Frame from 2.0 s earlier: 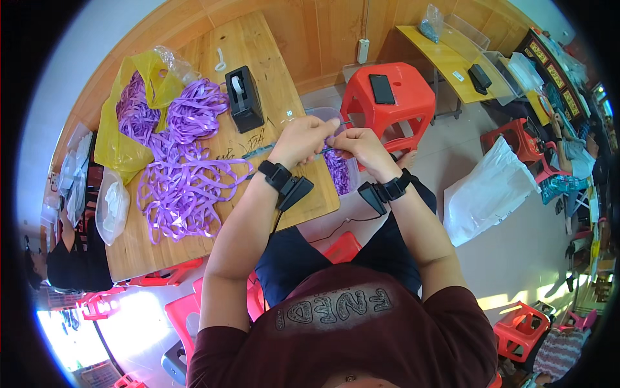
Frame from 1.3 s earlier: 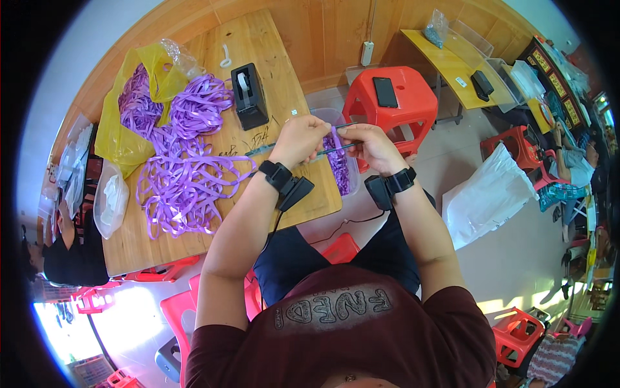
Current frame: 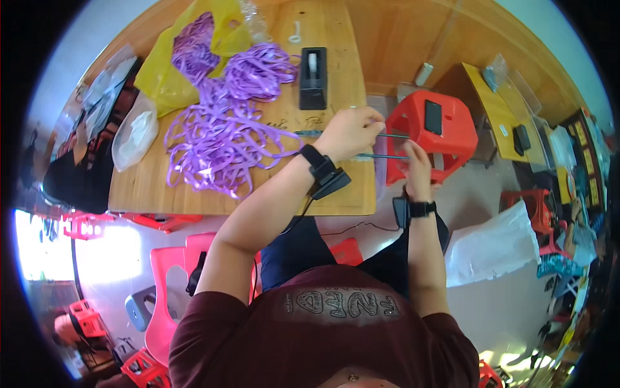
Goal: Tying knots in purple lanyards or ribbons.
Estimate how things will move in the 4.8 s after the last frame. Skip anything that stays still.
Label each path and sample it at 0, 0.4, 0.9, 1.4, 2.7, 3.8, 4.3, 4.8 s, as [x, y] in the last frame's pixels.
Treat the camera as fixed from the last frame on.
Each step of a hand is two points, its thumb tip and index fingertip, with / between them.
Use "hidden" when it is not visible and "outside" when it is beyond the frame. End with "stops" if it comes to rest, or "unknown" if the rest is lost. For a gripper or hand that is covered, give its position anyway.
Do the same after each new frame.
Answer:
purple ribbon: hidden hidden hidden [287, 157] [305, 135] [307, 183] [324, 174] [350, 210]
left hand: [381, 125]/[379, 128] [327, 140]/[318, 136] [322, 153]/[317, 148] [279, 145]/[276, 139] [322, 82]/[310, 77] [203, 84]/[191, 83] [276, 197]/[269, 188] [332, 222]/[325, 212]
right hand: [409, 146]/[406, 142] [354, 181]/[354, 176] [341, 188]/[340, 180] [338, 186]/[338, 181] [338, 185]/[337, 180] [344, 188]/[337, 181] [359, 185]/[363, 171] [358, 215]/[373, 183]

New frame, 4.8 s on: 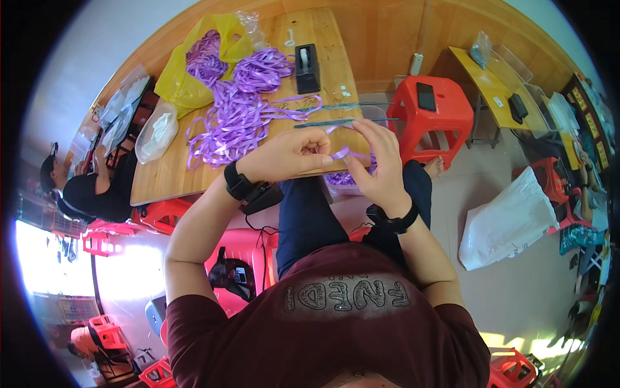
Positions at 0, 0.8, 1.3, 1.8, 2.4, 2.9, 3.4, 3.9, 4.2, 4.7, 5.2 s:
purple ribbon: [343, 152] [402, 140] [384, 107] [376, 128] [375, 154] [372, 156] [373, 162] [373, 159] [375, 157] [380, 161] [382, 157]
left hand: [328, 164]/[322, 158] [411, 174]/[414, 163] [375, 114]/[380, 113] [365, 114]/[375, 105] [377, 200]/[378, 197] [361, 214]/[362, 213] [373, 207]/[373, 202] [376, 200]/[370, 201] [382, 203]/[376, 203] [388, 208]/[383, 212] [393, 202]/[394, 200]
right hand: [351, 158]/[357, 124] [413, 121]/[408, 114] [386, 106]/[379, 101] [373, 147]/[372, 152] [372, 206]/[367, 207] [372, 183]/[368, 189] [373, 212]/[369, 218] [385, 188]/[382, 191] [371, 149]/[369, 147] [375, 131]/[372, 133] [381, 150]/[377, 139]

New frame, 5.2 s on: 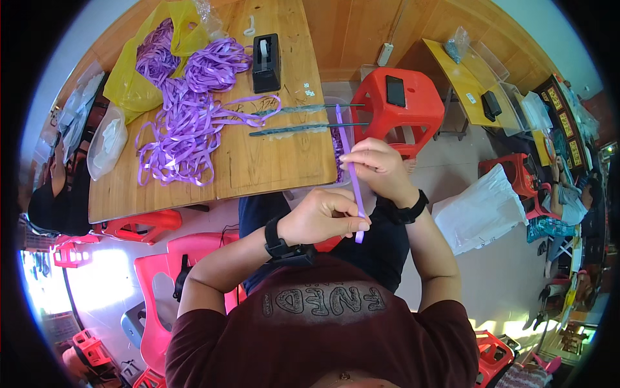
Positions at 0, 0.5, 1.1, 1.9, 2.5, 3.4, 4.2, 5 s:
purple ribbon: [352, 173] [343, 94] [349, 116] [355, 115] [342, 121] [344, 147] [341, 118] [343, 144]
left hand: [364, 227]/[364, 223] [330, 73]/[331, 57] [336, 107]/[336, 103] stops
right hand: [350, 161]/[346, 150] [338, 93]/[335, 94] [346, 110]/[341, 118] [364, 98]/[356, 100] [348, 128]/[348, 125] [345, 186]/[341, 191] [332, 122]/[338, 113] [343, 190]/[341, 187]

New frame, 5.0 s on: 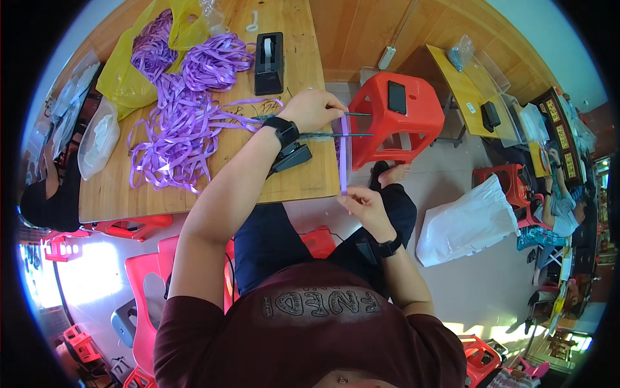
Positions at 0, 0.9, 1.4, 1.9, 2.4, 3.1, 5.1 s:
purple ribbon: [344, 153] [343, 109] [339, 118] [342, 126] [342, 126] hidden [343, 131]
left hand: [339, 114]/[338, 111] [329, 88]/[327, 96] [338, 111]/[332, 111] [338, 115]/[335, 116] [340, 124]/[327, 134] [347, 137]/[344, 148] [342, 143]/[340, 149]
right hand: [341, 200]/[340, 197] [341, 93]/[338, 84] [339, 102]/[336, 105] [342, 136]/[335, 125] [340, 140]/[335, 148] [285, 58]/[286, 67] [350, 123]/[356, 119]

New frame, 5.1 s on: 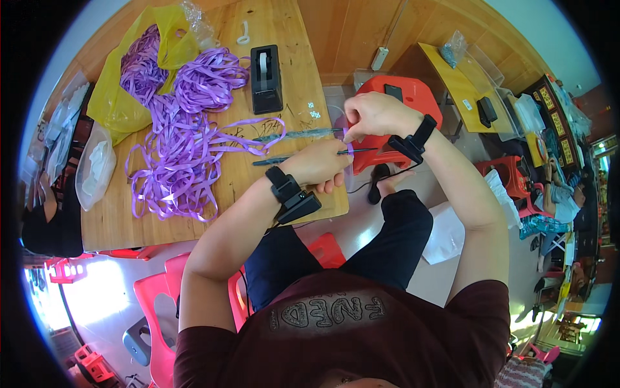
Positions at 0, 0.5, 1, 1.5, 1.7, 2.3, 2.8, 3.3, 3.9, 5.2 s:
left hand: [349, 159]/[347, 163] [349, 159]/[345, 160] [351, 158]/[348, 163] [349, 158]/[349, 160] [348, 158]/[348, 162] [349, 158]/[347, 162] [350, 158]/[347, 158] [348, 159]/[344, 158] [348, 158]/[347, 161] [281, 144]/[275, 139]
right hand: [356, 136]/[361, 132] [347, 141]/[345, 141] [364, 132]/[354, 138] [343, 137]/[331, 139] [349, 140]/[340, 142] [367, 124]/[340, 137] [345, 133]/[353, 133] [343, 132]/[351, 138] [351, 132]/[341, 136] [387, 155]/[385, 146]

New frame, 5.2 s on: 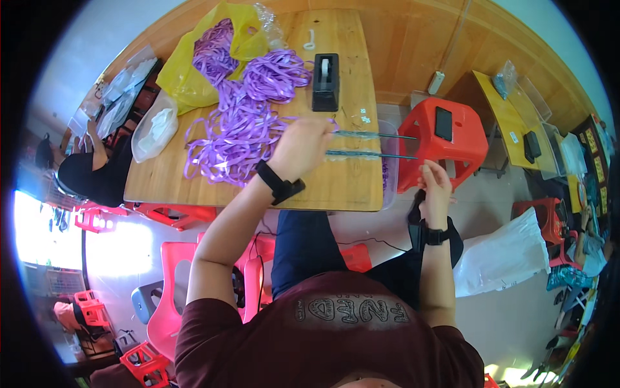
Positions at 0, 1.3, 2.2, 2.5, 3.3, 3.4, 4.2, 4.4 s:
purple ribbon: [327, 124] [401, 195] [422, 191] [412, 150] [385, 153] [384, 162] [381, 173] [378, 173]
purple ribbon: hidden [295, 182] [287, 137] stops
left hand: [330, 139]/[325, 135] [284, 141]/[286, 132] [408, 204]/[412, 193] [401, 175]/[404, 169] [379, 145]/[392, 136] [379, 144]/[391, 136] [364, 209]/[360, 215] [366, 194]/[369, 199]
right hand: [426, 169]/[425, 161] [444, 189]/[439, 171] [441, 166]/[440, 155] [416, 144]/[414, 135] [385, 166]/[380, 171] [386, 174]/[381, 179] [383, 208]/[376, 215] [380, 207]/[372, 211]

